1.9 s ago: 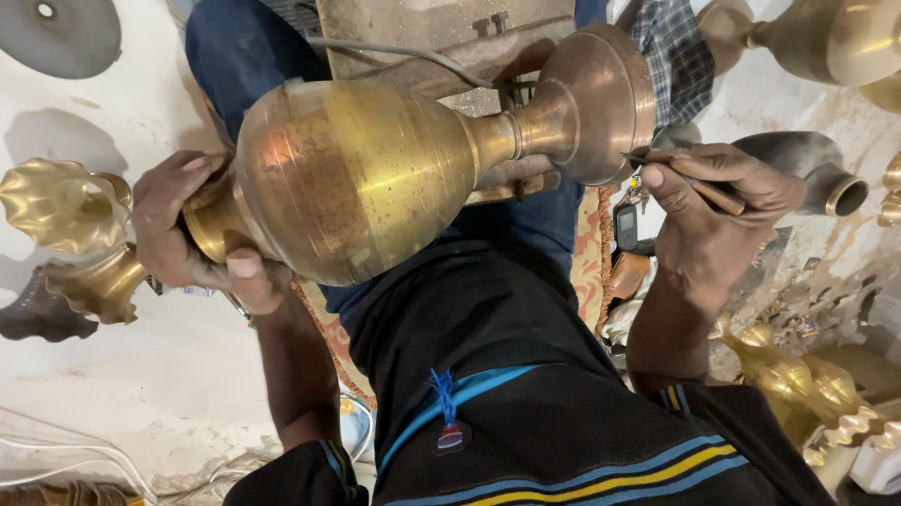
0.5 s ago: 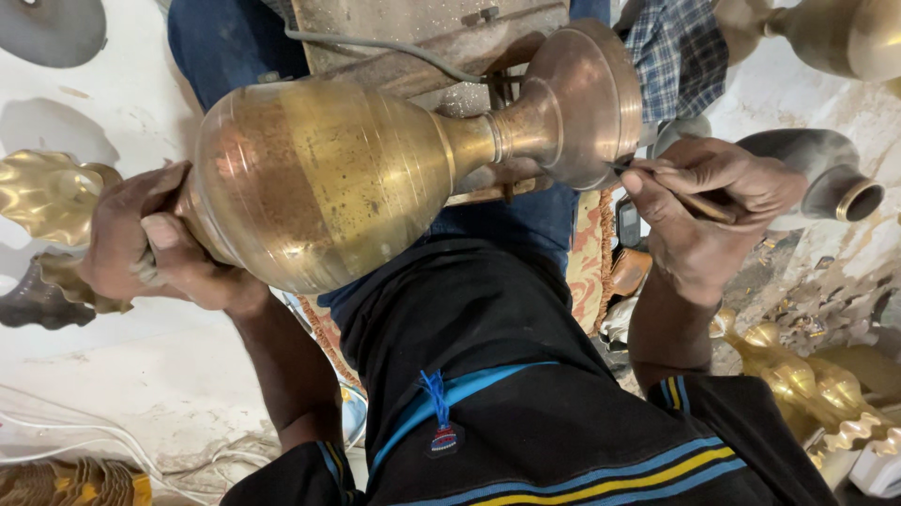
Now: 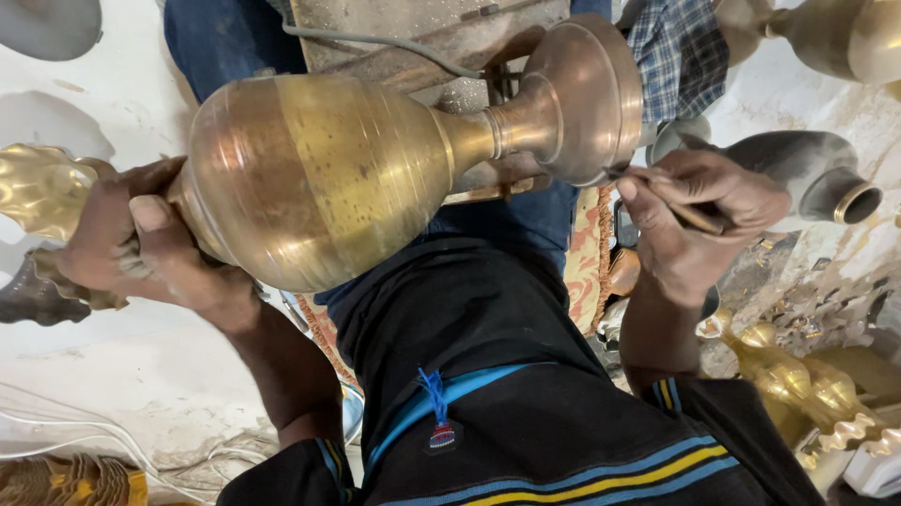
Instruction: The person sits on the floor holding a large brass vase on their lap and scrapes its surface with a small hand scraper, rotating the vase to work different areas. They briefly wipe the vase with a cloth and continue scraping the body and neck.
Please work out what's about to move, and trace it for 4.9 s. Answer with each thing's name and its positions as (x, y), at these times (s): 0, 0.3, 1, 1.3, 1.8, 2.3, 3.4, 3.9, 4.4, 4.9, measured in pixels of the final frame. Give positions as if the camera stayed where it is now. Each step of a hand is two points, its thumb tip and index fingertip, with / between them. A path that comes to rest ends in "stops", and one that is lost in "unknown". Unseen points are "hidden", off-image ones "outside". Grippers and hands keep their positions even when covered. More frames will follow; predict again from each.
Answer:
small hand scraper: (674, 204) (685, 187) (686, 188) (687, 184) (685, 187) (683, 189) (688, 183) (684, 187) (687, 178) (684, 188)
left hand: (150, 196)/(169, 158) (201, 252)/(160, 188) (301, 233)/(202, 168) (251, 234)/(173, 197) (208, 206)/(145, 176) (230, 260)/(193, 230) (196, 249)/(183, 172) (163, 212)/(153, 189) (177, 235)/(178, 178) (171, 225)/(183, 167)
right hand: (635, 181)/(659, 191) (638, 162)/(673, 177) (636, 164)/(671, 177) (640, 162)/(674, 173) (640, 160)/(673, 174) (637, 165)/(671, 176) (640, 163)/(673, 175) (636, 166)/(678, 191) (640, 161)/(676, 169) (639, 162)/(673, 177)

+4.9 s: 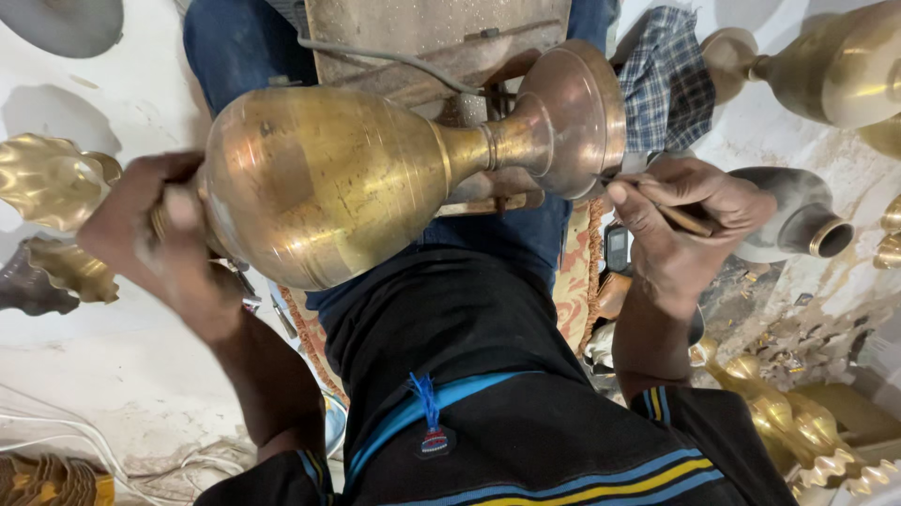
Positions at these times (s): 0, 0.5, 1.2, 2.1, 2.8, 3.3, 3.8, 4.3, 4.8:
left hand: (179, 210)/(194, 160) (165, 198)/(195, 164) (165, 202)/(177, 168) (192, 233)/(187, 170) (164, 212)/(190, 162) (192, 222)/(187, 152) (164, 209)/(201, 183) (188, 230)/(173, 176) (191, 209)/(197, 138)
right hand: (623, 182)/(654, 198) (624, 187)/(657, 199) (625, 181)/(659, 198) (611, 187)/(647, 190) (607, 189)/(638, 206) (613, 186)/(645, 199) (610, 188)/(641, 206) (609, 190)/(641, 207) (607, 188)/(639, 214)

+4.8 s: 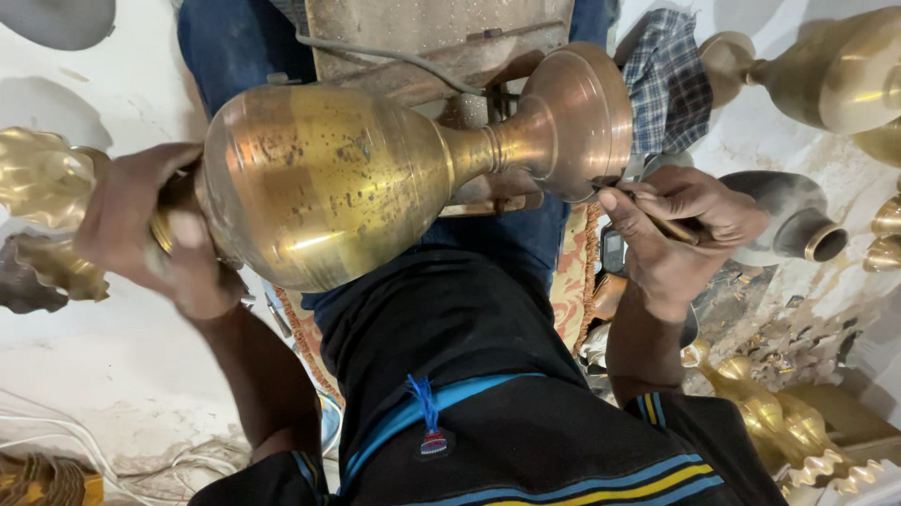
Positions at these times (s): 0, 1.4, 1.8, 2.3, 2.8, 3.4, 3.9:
small hand scraper: (653, 219) (651, 219) (651, 217) (656, 213) (659, 214) (659, 212) (712, 150)
left hand: (188, 210)/(194, 135) (155, 181)/(202, 197) (211, 241)/(161, 187) (175, 214)/(185, 142) (160, 184)/(212, 191) (150, 219)/(169, 153) (172, 205)/(199, 156)
right hand: (609, 192)/(641, 218) (607, 192)/(637, 210) (607, 189)/(639, 208) (617, 188)/(646, 204) (616, 184)/(648, 213) (618, 185)/(650, 216) (732, 160)/(712, 186)

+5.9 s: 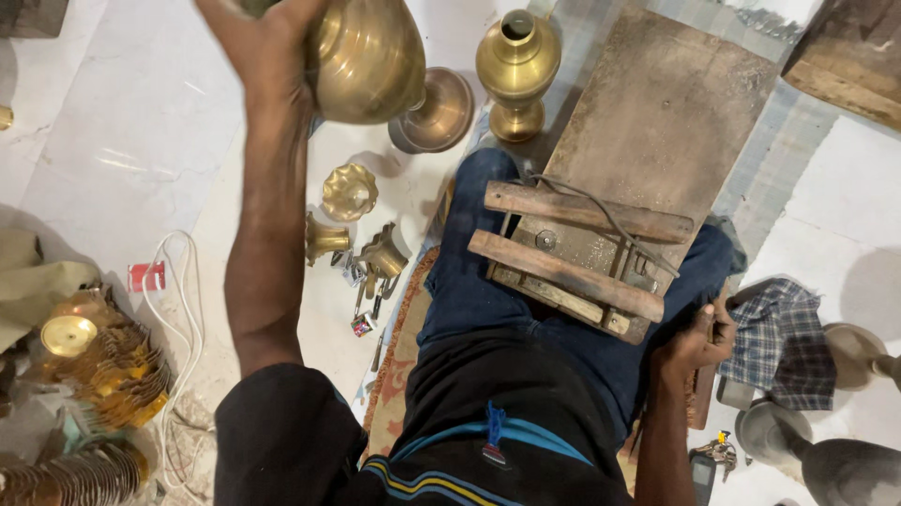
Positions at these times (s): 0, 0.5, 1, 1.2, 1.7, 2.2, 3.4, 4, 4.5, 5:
smooth golden brass vase: (880, 363) (880, 363) (880, 363) (880, 363) (880, 363) outside (688, 246) (660, 245) (641, 232) (694, 131)
blue checked cloth: (781, 342) (781, 342) (781, 342) (781, 342) (819, 385) (637, 402) (702, 327) (644, 63) (806, 276) (721, 243)
right hand: (732, 274)/(736, 267) (767, 254)/(767, 235) (780, 335)/(767, 349) (802, 365)/(795, 354) (891, 342)/(885, 334) (705, 447)/(728, 456) (669, 316)/(696, 303) (751, 122)/(758, 76) (761, 283)/(763, 273) (586, 206)/(612, 162)

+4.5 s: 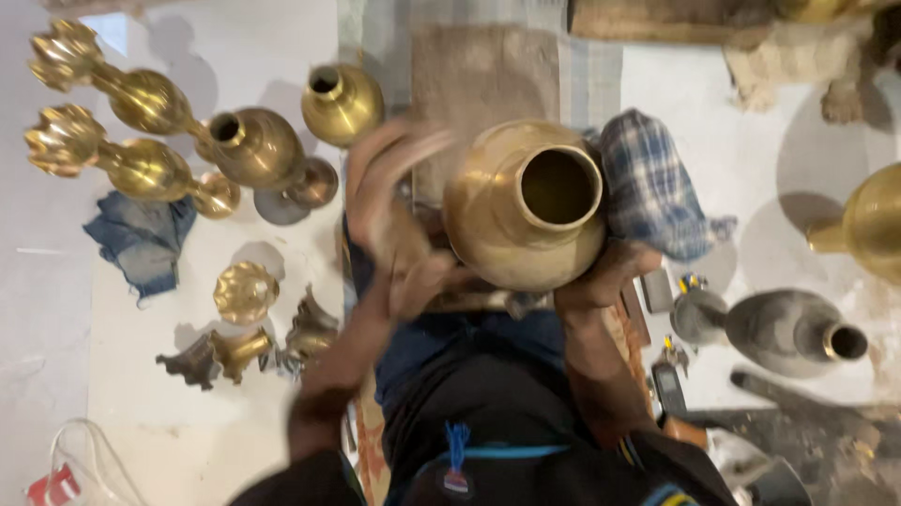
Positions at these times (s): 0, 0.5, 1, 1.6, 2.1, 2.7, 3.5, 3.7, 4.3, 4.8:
smooth golden brass vase: (524, 208) (518, 112) (611, 247) (538, 148) (517, 251) (512, 140) (498, 232) (465, 177) (479, 193) (526, 197)
blue checked cloth: (655, 190) (575, 199) (549, 206) (581, 214) (559, 187) (573, 209) (511, 102) (560, 246) (607, 228) (578, 305)
left hand: (504, 261)/(453, 142) (492, 209)/(466, 187) (549, 261)/(517, 180) (489, 222)/(472, 178) (492, 271)/(471, 204) (479, 266)/(465, 237) (513, 340)/(522, 307) (506, 264)/(496, 227) (517, 279)/(499, 246) (525, 287)/(513, 238)
right hand: (614, 222)/(615, 210) (437, 235)/(439, 190) (552, 180)/(542, 185) (552, 223)/(546, 194) (582, 173)/(557, 155) (489, 277)/(492, 229) (575, 199)/(557, 148) (589, 269)/(578, 227) (533, 227)/(542, 199) (546, 288)/(555, 255)

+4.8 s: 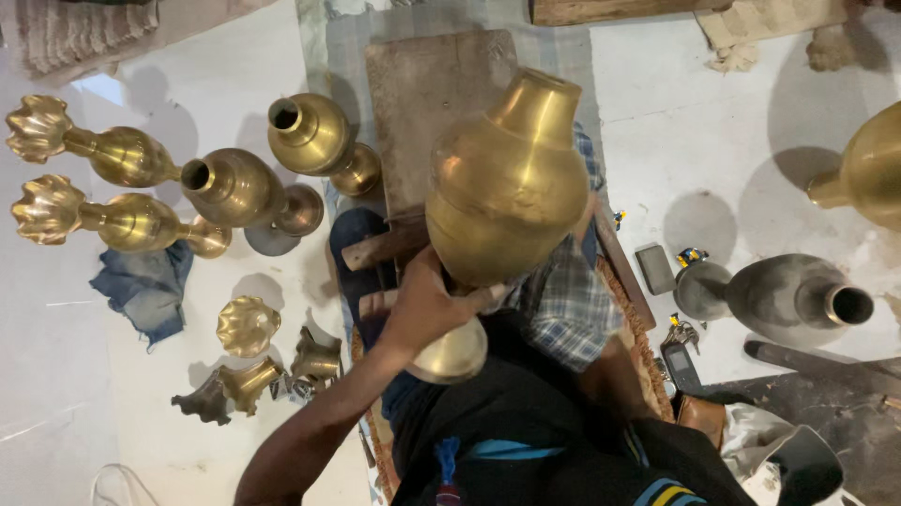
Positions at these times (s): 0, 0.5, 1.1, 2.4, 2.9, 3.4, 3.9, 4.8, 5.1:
smooth golden brass vase: (504, 197) (462, 199) (482, 228) (387, 358) (330, 314) (373, 318) (398, 304) (379, 276) (389, 306)
blue checked cloth: (566, 302) (572, 309) (563, 294) (451, 232) (512, 275) (493, 233) (492, 239) (504, 198) (518, 223)
left hand: (496, 298)/(479, 249) (490, 304)/(478, 254) (485, 280)/(432, 231) (370, 429)/(307, 383) (281, 363)/(222, 325) (324, 410)/(311, 385) (340, 366)/(323, 334) (352, 345)/(322, 315) (365, 360)/(339, 366)
right hand: (512, 300)/(518, 264) (506, 298)/(514, 254) (485, 302)/(491, 275) (382, 300)/(393, 285) (459, 322)/(475, 308) (489, 294)/(501, 287) (490, 302)/(524, 275) (494, 278)/(503, 255) (471, 274)/(479, 257)

